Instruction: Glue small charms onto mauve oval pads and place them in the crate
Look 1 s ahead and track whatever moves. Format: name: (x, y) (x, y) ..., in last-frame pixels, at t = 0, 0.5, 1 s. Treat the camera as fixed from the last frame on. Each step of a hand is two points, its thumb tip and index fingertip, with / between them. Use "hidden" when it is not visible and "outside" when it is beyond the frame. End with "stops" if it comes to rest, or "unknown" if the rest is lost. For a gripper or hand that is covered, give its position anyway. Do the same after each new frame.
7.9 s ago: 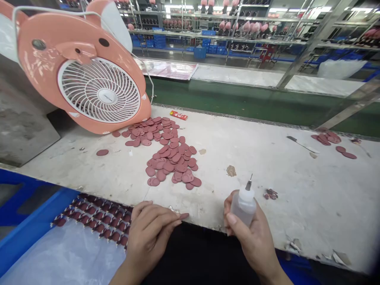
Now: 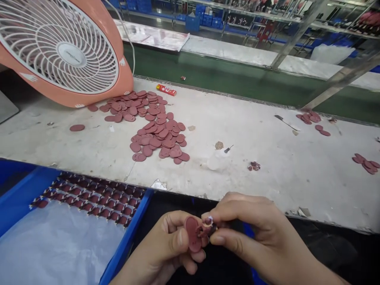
mauve oval pad: (193, 234) (194, 227) (193, 225)
left hand: (193, 231)/(200, 234) (193, 224)/(197, 229) (192, 217)/(199, 230)

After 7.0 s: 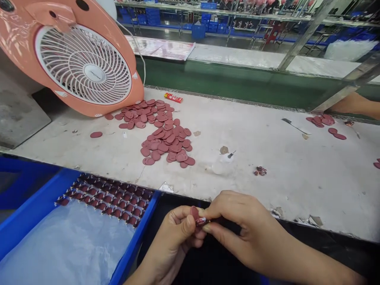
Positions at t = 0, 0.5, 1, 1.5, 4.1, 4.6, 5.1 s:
mauve oval pad: (195, 215) (189, 218) (185, 224) (187, 226) (59, 210) (65, 204) (65, 204)
small figure charm: (202, 221) (191, 215) (197, 231) (197, 239) (63, 206) (67, 201) (67, 201)
left hand: (197, 216)/(201, 221) (179, 208)/(196, 215) (191, 238)/(192, 214) (187, 246)/(194, 214) (71, 208)/(65, 207) (55, 214)/(48, 215) (153, 186)/(149, 165)
right hand: (207, 223)/(204, 230) (220, 222)/(214, 207) (217, 220)/(202, 216) (208, 230)/(193, 229) unknown

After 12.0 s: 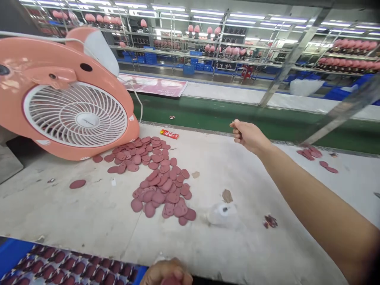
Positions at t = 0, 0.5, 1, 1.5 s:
right hand: (229, 122)/(227, 124) outside outside outside

